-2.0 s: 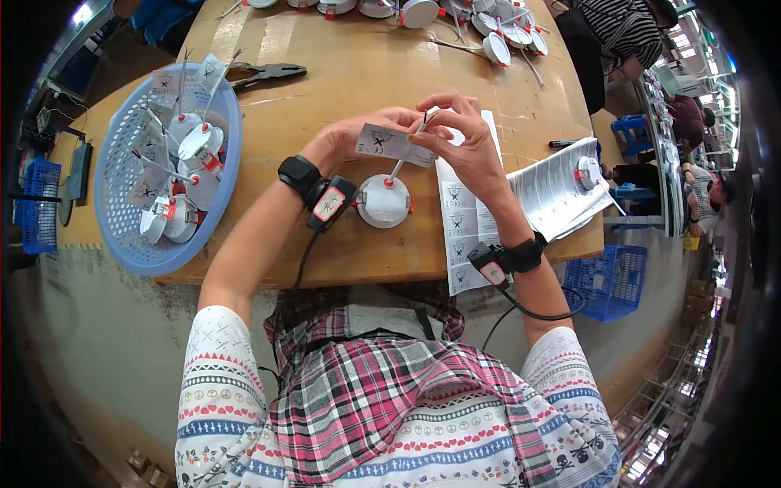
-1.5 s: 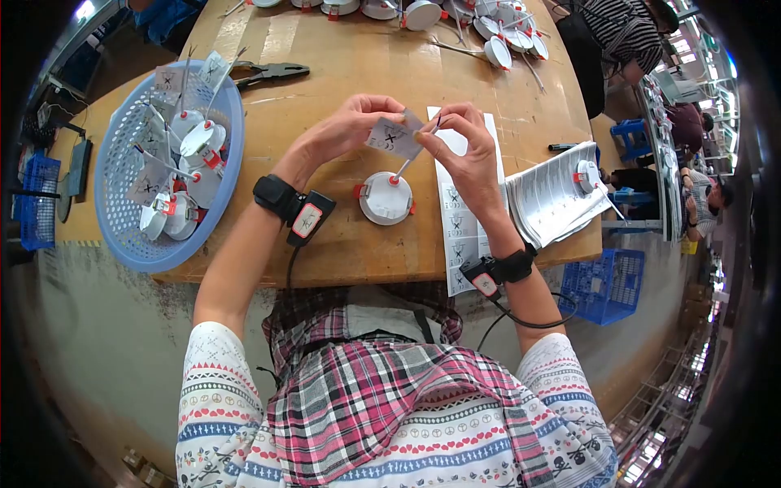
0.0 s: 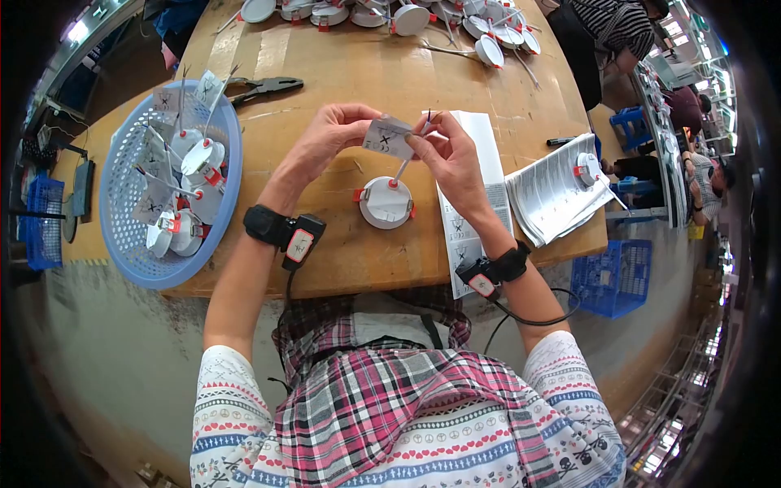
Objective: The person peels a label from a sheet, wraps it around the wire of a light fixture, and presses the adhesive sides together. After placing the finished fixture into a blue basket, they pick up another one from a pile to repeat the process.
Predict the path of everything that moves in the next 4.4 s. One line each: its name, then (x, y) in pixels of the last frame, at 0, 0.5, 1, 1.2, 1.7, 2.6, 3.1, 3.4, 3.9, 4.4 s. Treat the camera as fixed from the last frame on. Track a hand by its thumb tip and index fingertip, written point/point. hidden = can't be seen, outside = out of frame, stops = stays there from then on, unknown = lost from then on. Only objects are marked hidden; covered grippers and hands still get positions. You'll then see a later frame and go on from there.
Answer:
white round light fixture with wire: (386, 203) (388, 206) (379, 212) (380, 197) (392, 224) (386, 209) (383, 217) stops
silver printed label: (389, 138) (391, 145) (398, 161) (416, 228) (411, 192) (406, 244) (389, 180) (388, 162) (388, 155) (388, 151)
left hand: (375, 123)/(385, 122) (388, 172)/(397, 164) (389, 174)/(388, 177) (377, 163)/(377, 166) (350, 174)/(369, 165) (394, 235)/(400, 224) (372, 176)/(377, 176) (371, 159)/(372, 161) (371, 150)/(370, 149) (367, 144)/(369, 146)
right hand: (410, 141)/(417, 131) (417, 156)/(428, 135) (412, 173)/(422, 161) (433, 230)/(436, 224) (424, 199)/(421, 197) (383, 134)/(389, 152) (414, 167)/(411, 173) (412, 149)/(409, 154) (415, 145)/(410, 141) (414, 142)/(417, 123)

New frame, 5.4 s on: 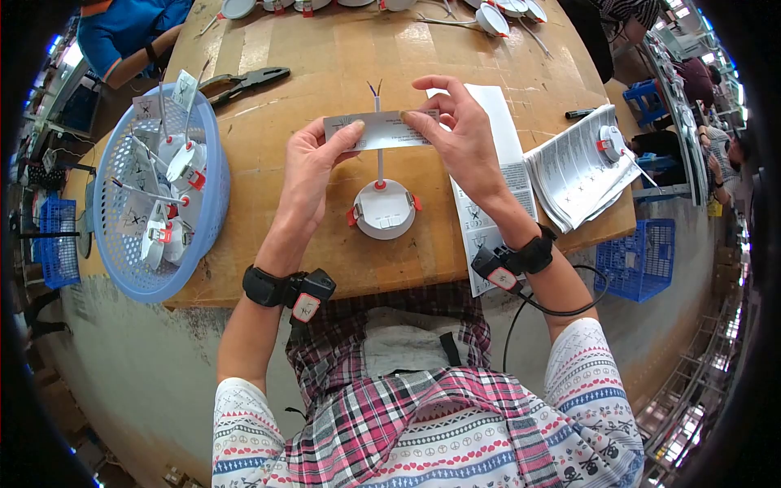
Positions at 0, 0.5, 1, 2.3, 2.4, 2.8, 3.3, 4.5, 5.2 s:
white round light fixture with wire: (384, 209) (384, 209) (384, 209) (376, 204) (375, 203) (370, 203) (372, 199) (372, 192) (373, 188)
silver printed label: (381, 129) (381, 131) (381, 130) (373, 129) (372, 128) (364, 137) (368, 128) (371, 113) (376, 111)
left hand: (356, 125)/(360, 126) (357, 125)/(362, 126) (355, 125)/(363, 125) (387, 200)/(360, 160) (357, 172)/(342, 144) (392, 126)/(406, 122) (378, 111)/(388, 117) (349, 112)/(362, 112) (353, 114)/(365, 111)
right hand: (410, 116)/(417, 92) (410, 118)/(418, 92) (410, 118)/(418, 93) (380, 120)/(394, 120) (380, 126)/(393, 119) (382, 142)/(387, 129) (392, 135)/(398, 121) (398, 109)/(394, 93) (403, 104)/(398, 91)

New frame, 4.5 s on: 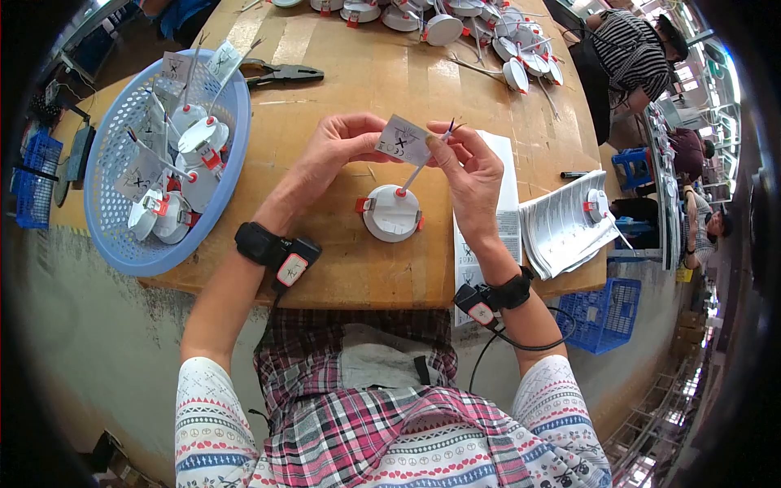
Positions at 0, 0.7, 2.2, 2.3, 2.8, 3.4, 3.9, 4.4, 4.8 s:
left hand: (386, 134)/(395, 137) (389, 137)/(398, 136) (394, 128)/(394, 136) (395, 123)/(397, 131) (394, 127)/(397, 138) (392, 129)/(397, 140) (393, 141)/(392, 139) (410, 228)/(405, 188) (397, 225)/(396, 185)
right hand: (431, 143)/(430, 127) (436, 140)/(434, 126) (437, 134)/(434, 127) (435, 133)/(432, 126) (431, 129)/(423, 136) (432, 132)/(419, 144) (440, 131)/(429, 150) (437, 141)/(435, 164) (454, 128)/(443, 139)

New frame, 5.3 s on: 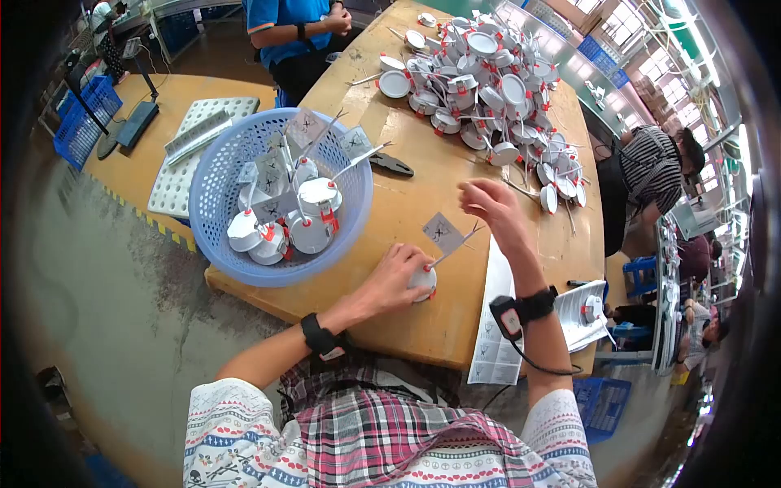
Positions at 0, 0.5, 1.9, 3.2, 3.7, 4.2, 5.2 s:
white round light fixture with wire: (420, 282) (416, 280) (425, 247) (355, 78) (349, 69) stops
silver printed label: (443, 232) (426, 236) (436, 190) (388, 45) (375, 48) stops
white round light fixture with tagged wire: (318, 195) (321, 197) hidden (305, 206) stops
left hand: (424, 288)/(429, 263) (421, 289)/(422, 266) (435, 228)/(431, 228) (384, 291)/(387, 282) (381, 290)/(386, 281) (382, 287)/(387, 278) (443, 330)/(464, 313)
right hand: (471, 186)/(459, 189) (371, 144)/(373, 160) (462, 197)/(449, 212) (389, 55)/(382, 64) (382, 50)/(381, 58) (411, 128)/(409, 125) (476, 152)/(471, 150)

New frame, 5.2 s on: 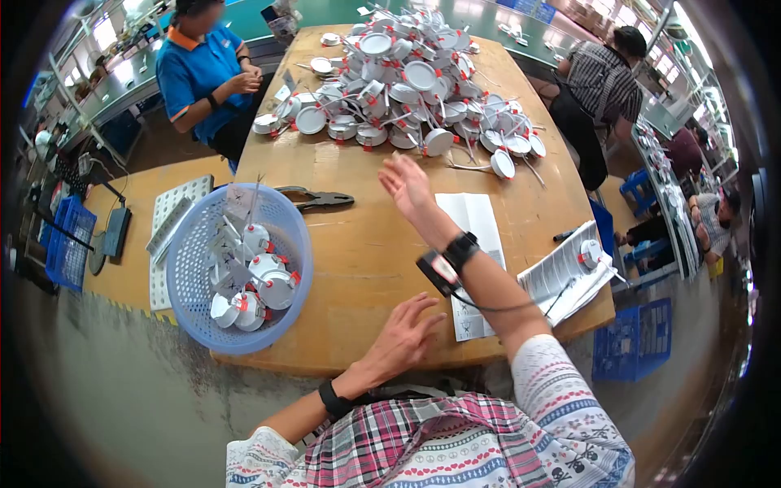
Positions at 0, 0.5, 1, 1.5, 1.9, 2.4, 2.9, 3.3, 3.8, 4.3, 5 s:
white round light fixture with wire: hidden (395, 168) (401, 303) (400, 314) (395, 306) (400, 296) (392, 289) (387, 293) (380, 294) stops
white sheet of labels: (473, 262) (473, 262) (473, 262) (473, 262) (473, 262) (473, 262) (473, 262) (473, 262) (457, 276) (473, 281) (468, 285)
left hand: (428, 338)/(441, 316) (400, 328)/(405, 307) (411, 307)/(405, 289) (399, 299)/(399, 296) (394, 295)/(391, 290) (394, 285)/(389, 280) (404, 299)/(382, 260) (411, 303)/(392, 263) (448, 281)/(438, 268) (449, 274)/(452, 266) (438, 264)/(450, 268)
right hand: (401, 155)/(400, 153) (439, 126)/(419, 138) (416, 242)/(405, 267) (417, 235)/(402, 249) (413, 233)/(400, 246) (418, 216)/(404, 232) (409, 231)/(401, 243) (481, 246)/(471, 245) (478, 278)/(468, 280) (465, 267)/(463, 261) (460, 272)/(458, 260)

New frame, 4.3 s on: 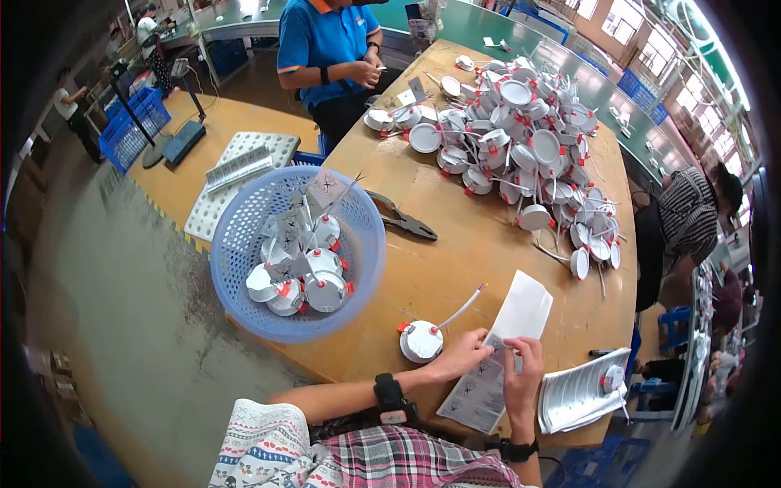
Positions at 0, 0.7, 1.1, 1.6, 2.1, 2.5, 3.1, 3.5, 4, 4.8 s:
white sheet of labels: (498, 354) (504, 355) (507, 359) (504, 367) (508, 370) (507, 375) (511, 375) (513, 377) (514, 377) (507, 385)
silver printed label: hidden (490, 349) (490, 349) (484, 360) (490, 358) (488, 362) (489, 360) (490, 365) (503, 369) (594, 377)
left hand: (491, 349)/(496, 342) (487, 338)/(495, 345) (488, 343)/(495, 351) (488, 345)/(491, 354) (497, 349)/(499, 357) (497, 352)/(498, 360) (500, 352)/(501, 362) (498, 349)/(500, 358) (499, 349)/(497, 363) (492, 370)/(490, 327)
right hand: (510, 351)/(511, 345) (503, 354)/(509, 343) (503, 359)/(509, 347) (498, 365)/(506, 356) (503, 365)/(514, 360) (504, 368)/(514, 365) (506, 367)/(516, 365) (507, 371)/(516, 364) (510, 375)/(519, 372) (605, 379)/(603, 375)

